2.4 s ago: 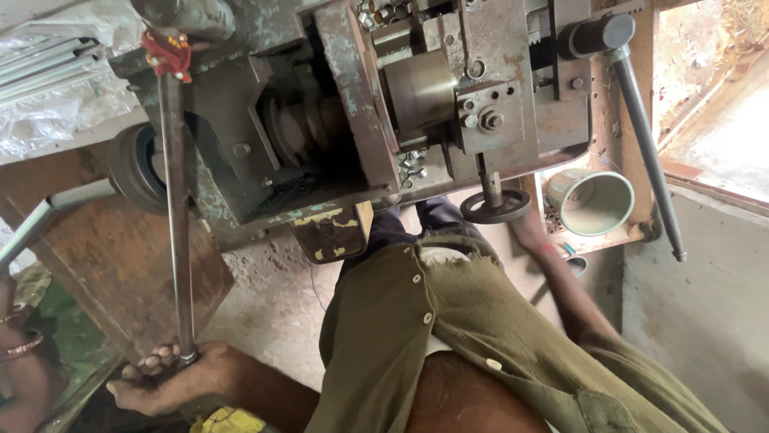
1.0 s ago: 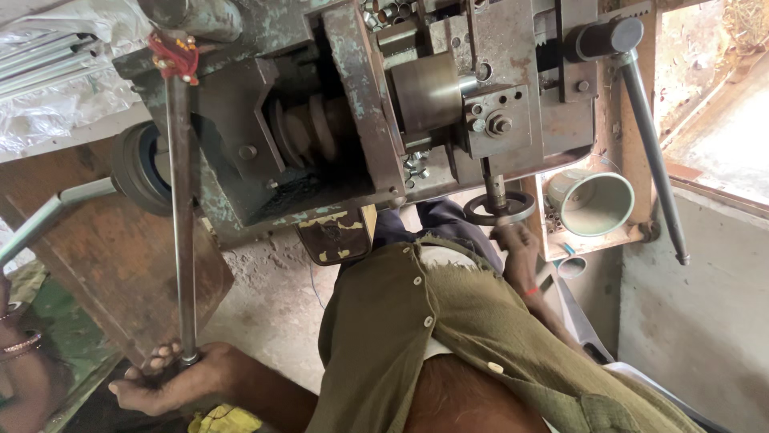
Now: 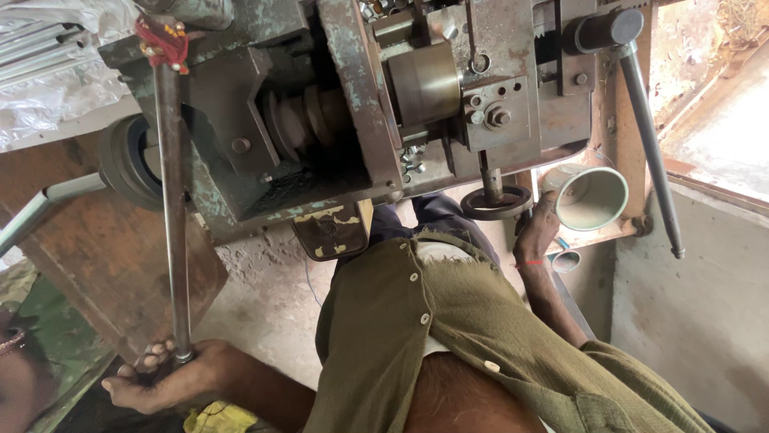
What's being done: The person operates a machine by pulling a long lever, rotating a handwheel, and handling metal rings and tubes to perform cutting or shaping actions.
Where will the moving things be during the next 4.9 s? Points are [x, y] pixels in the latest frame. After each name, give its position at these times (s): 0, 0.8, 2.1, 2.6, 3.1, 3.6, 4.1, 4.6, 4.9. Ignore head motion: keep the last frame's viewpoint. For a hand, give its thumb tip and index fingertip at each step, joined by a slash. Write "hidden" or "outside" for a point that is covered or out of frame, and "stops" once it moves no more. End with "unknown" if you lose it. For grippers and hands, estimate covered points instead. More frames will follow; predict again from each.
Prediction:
left hand: [141, 370]/[115, 370] [160, 347]/[122, 382] [105, 382]/[131, 361] [107, 385]/[131, 361] [105, 385]/[129, 362] [150, 356]/[118, 370] [103, 383]/[124, 364] stops
right hand: [557, 195]/[521, 213] [469, 209]/[472, 211] [545, 194]/[510, 213] [547, 192]/[519, 218] [518, 213]/[509, 225] [476, 209]/[472, 202] [463, 220]/[462, 209] [544, 194]/[512, 219] [546, 192]/[515, 216]

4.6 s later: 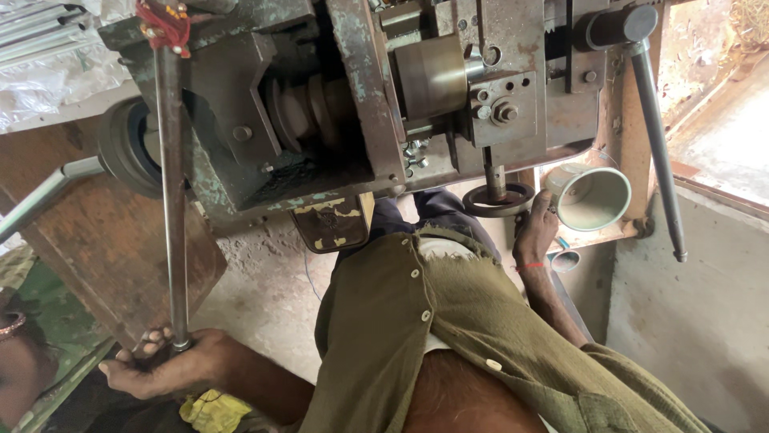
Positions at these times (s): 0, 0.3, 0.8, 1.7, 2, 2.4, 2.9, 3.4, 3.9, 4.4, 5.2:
left hand: [104, 372]/[127, 354] [102, 375]/[125, 356] [124, 370]/[124, 350] [106, 374]/[128, 351] [115, 371]/[125, 353] [108, 374]/[132, 350] [142, 338]/[109, 355] [113, 370]/[128, 351] [100, 378]/[126, 355] [104, 373]/[129, 352] [107, 370]/[126, 353]
right hand: [552, 194]/[518, 218] [553, 192]/[521, 215] [486, 197]/[484, 204] [514, 209]/[513, 197] [498, 214]/[490, 221] [549, 191]/[516, 203] [546, 193]/[520, 205] [515, 218]/[503, 225] [485, 208]/[477, 203] [487, 213]/[485, 226] [551, 193]/[522, 217]

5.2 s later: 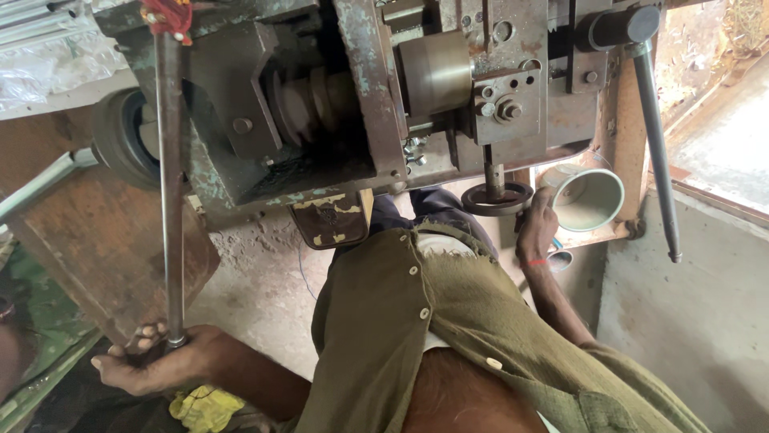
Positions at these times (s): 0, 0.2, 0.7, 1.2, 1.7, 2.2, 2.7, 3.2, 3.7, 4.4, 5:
long metal lever with red cloth: [171, 189] [172, 189] [166, 186] [168, 188] [188, 190] [169, 189] [168, 191] [171, 188] [176, 190] [186, 186] [166, 188]
left hand: [97, 367]/[117, 349] [106, 376]/[122, 343] [99, 361]/[122, 345] [94, 373]/[121, 344] [166, 325]/[129, 352] [87, 371]/[117, 347] [87, 369]/[119, 351] [98, 366]/[121, 345] [112, 374]/[116, 343] [149, 348]/[141, 344] [145, 344]/[107, 359]
right hand: [550, 193]/[520, 216] [478, 203]/[471, 219] [463, 208]/[465, 216] [501, 220]/[497, 207] [493, 205]/[489, 201] [512, 216]/[500, 219] [531, 198]/[502, 204] [551, 192]/[517, 205] [479, 208]/[472, 210] [506, 204]/[507, 198] [497, 221]/[494, 212]

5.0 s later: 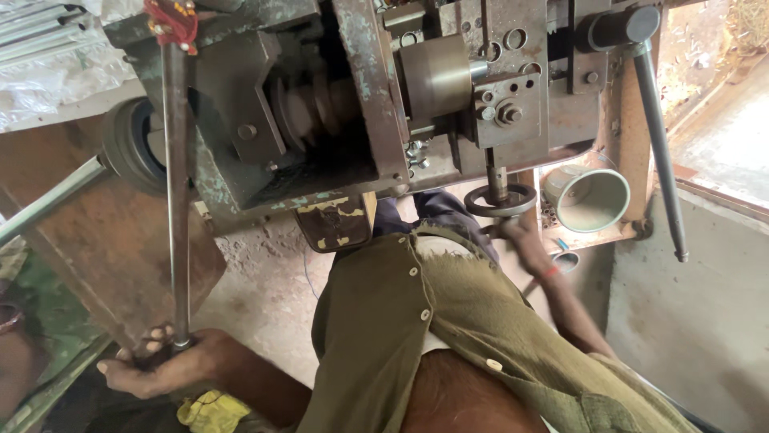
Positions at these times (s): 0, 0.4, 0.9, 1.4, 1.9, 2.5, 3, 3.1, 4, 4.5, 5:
long metal lever with red cloth: [177, 195] [178, 198] [180, 198] [183, 199] [183, 200] [189, 201] [198, 200] [198, 202] [181, 204] stops
left hand: [156, 347]/[120, 361] [110, 373]/[129, 352] [109, 370]/[131, 353] [113, 374]/[135, 352] [115, 375]/[136, 355] [157, 353]/[135, 356] [143, 370]/[150, 349] [142, 369]/[157, 350] [109, 378]/[136, 358] stops
right hand: [502, 225]/[499, 216] [486, 223]/[482, 224] [554, 194]/[520, 207] [516, 206]/[496, 222] [485, 229]/[479, 231] [463, 212]/[466, 211] [471, 212]/[469, 201] [475, 202]/[474, 199] [521, 201]/[514, 191] [544, 198]/[515, 199] [555, 190]/[524, 215]

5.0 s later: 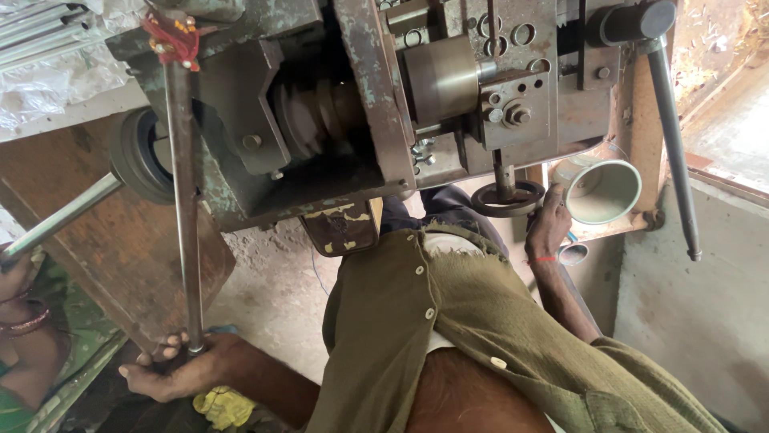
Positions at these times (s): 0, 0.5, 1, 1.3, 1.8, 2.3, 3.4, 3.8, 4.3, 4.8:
left hand: [121, 377]/[147, 358] [122, 377]/[143, 358] [139, 374]/[156, 356] [138, 364]/[128, 353] [119, 371]/[137, 357] [116, 374]/[139, 355] [174, 352]/[147, 369] [117, 377]/[143, 361] [121, 380]/[144, 357] [154, 351]/[122, 363]
right hand: [563, 186]/[531, 211] [474, 193]/[478, 193] [516, 203]/[514, 202] [478, 214]/[470, 213] [495, 213]/[490, 224] [561, 190]/[527, 201] [506, 205]/[498, 195] [512, 219]/[501, 212] [547, 196]/[520, 198] [563, 186]/[526, 207]

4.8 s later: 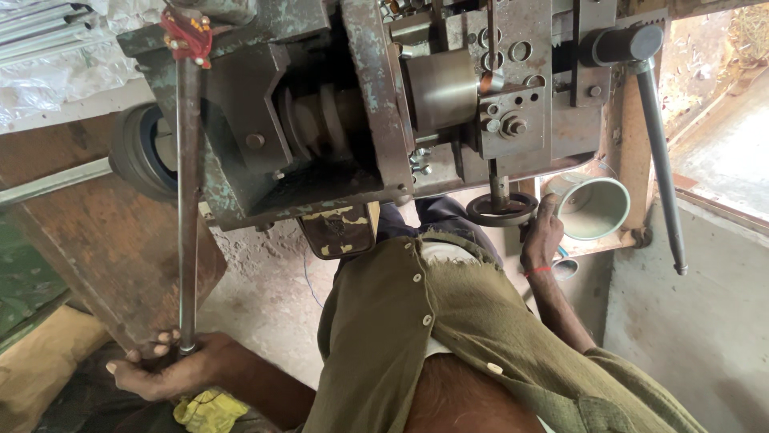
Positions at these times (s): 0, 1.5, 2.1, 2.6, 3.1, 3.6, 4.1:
left hand: [148, 346]/[115, 357] [107, 378]/[136, 354] [111, 374]/[137, 352] [161, 342]/[131, 361] [130, 384]/[140, 355] [117, 379]/[127, 351] [112, 375]/[137, 353]
right hand: [556, 197]/[520, 216] [473, 220]/[475, 209] [557, 199]/[523, 214] [463, 215]/[467, 213] [479, 207]/[483, 200] [515, 215]/[514, 201] [545, 200]/[517, 197]

